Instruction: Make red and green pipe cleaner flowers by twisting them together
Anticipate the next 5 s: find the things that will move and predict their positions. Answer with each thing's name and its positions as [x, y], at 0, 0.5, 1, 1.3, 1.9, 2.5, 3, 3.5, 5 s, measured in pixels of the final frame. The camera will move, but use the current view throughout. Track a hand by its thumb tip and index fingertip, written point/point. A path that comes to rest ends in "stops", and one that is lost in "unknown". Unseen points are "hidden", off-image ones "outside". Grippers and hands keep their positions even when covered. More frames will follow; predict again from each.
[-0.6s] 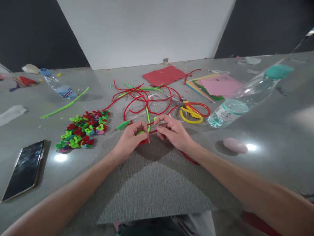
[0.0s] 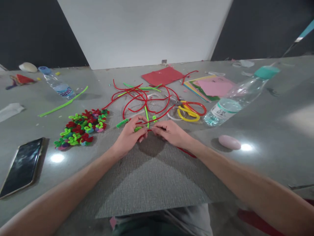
red and green pipe cleaner flower with long red stem: [141, 131] [139, 128] [139, 128] [144, 129] [149, 131] [149, 132] [149, 131] [154, 132] [155, 127]
left hand: [150, 128]/[147, 123] [143, 121]/[144, 124] [148, 127]/[148, 125] [152, 134]/[152, 125] [147, 138]/[156, 124] [148, 133]/[148, 121] [142, 127]/[140, 117] [147, 127]/[144, 119] [125, 117]/[129, 114]
right hand: [150, 128]/[159, 136] [160, 123]/[157, 126] [176, 102]/[170, 114] [164, 115]/[170, 129] [154, 127]/[167, 133] [150, 131]/[149, 127] [151, 129]/[148, 126] [147, 137]/[148, 134] [151, 122]/[151, 125]

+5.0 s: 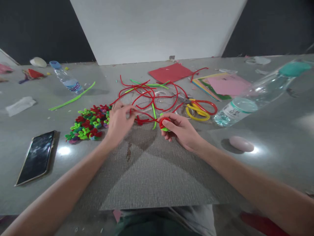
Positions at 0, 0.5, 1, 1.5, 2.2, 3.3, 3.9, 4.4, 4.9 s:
left hand: [133, 114]/[137, 111] [157, 132]/[161, 118] [154, 130]/[162, 131] [156, 134]/[161, 132] [155, 135]/[161, 133] [157, 132]/[159, 123] [161, 132]/[157, 134] [159, 132]/[155, 133] [162, 128]/[163, 119]
right hand: [162, 119]/[160, 122] [158, 126]/[158, 122] [159, 131]/[157, 124] [162, 133]/[158, 123] [163, 133]/[157, 124] [162, 133]/[157, 118] [160, 125]/[158, 126] [161, 123]/[163, 128] [160, 127]/[164, 130]

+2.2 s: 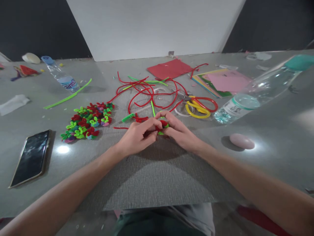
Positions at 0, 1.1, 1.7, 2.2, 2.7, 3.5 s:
red and green pipe cleaner flower with long red stem: [163, 126] [162, 124] [158, 125] [159, 125] [157, 121] [149, 124]
left hand: [154, 133]/[160, 131] [156, 130]/[158, 121] [160, 131]/[156, 133] [158, 130]/[154, 131] [161, 126]/[162, 116] [157, 125]/[154, 124]
right hand: [162, 132]/[156, 122] [161, 132]/[156, 116] [159, 123]/[157, 124] [160, 121]/[163, 126] [159, 125]/[163, 128] [159, 127]/[162, 131]

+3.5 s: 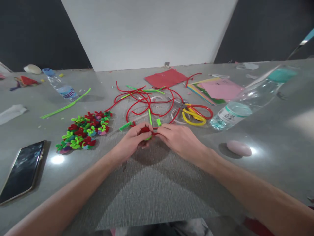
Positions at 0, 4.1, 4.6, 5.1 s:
teal bottle cap: [282, 75] hidden hidden [210, 115]

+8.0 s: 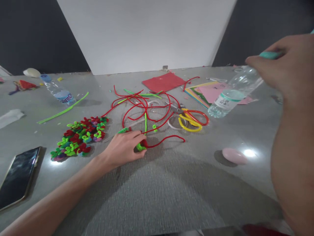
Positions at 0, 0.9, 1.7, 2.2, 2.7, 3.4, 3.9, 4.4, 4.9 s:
red and green pipe cleaner flower with long red stem: [141, 145] [139, 145] [139, 138] [139, 141] [131, 138] [134, 144] [137, 146] [143, 147] [144, 142]
left hand: [144, 149]/[144, 142] [144, 148]/[142, 149] [144, 134]/[145, 137] [146, 133]/[142, 140] [139, 133]/[138, 139] [141, 144]/[142, 149] [143, 146]/[146, 149] [146, 147]/[146, 151] [144, 139]/[145, 143]

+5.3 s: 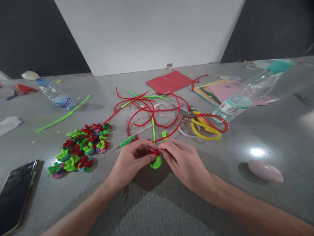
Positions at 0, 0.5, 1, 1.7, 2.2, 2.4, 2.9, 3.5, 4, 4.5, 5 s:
red and green pipe cleaner flower with long red stem: [155, 158] [155, 158] [155, 159] [155, 159] [157, 161] [157, 160] [157, 158] [157, 158] [153, 160] [145, 163] [162, 158]
left hand: [157, 156]/[156, 151] [156, 154]/[155, 156] [154, 154]/[154, 155] [155, 156]/[154, 157] [153, 156]/[156, 161] [152, 155]/[155, 159] [155, 151]/[155, 161] [155, 153]/[154, 162] [158, 158]/[158, 160] [156, 160]/[153, 165] [156, 162]/[157, 169]
right hand: [161, 149]/[158, 154] [161, 152]/[159, 158] [162, 153]/[161, 158] [161, 155]/[160, 156] [161, 156]/[162, 160] [161, 155]/[160, 158] [161, 152]/[160, 157] [160, 154]/[159, 159] [162, 150]/[162, 156] [175, 153]/[167, 161] [164, 158]/[164, 165]

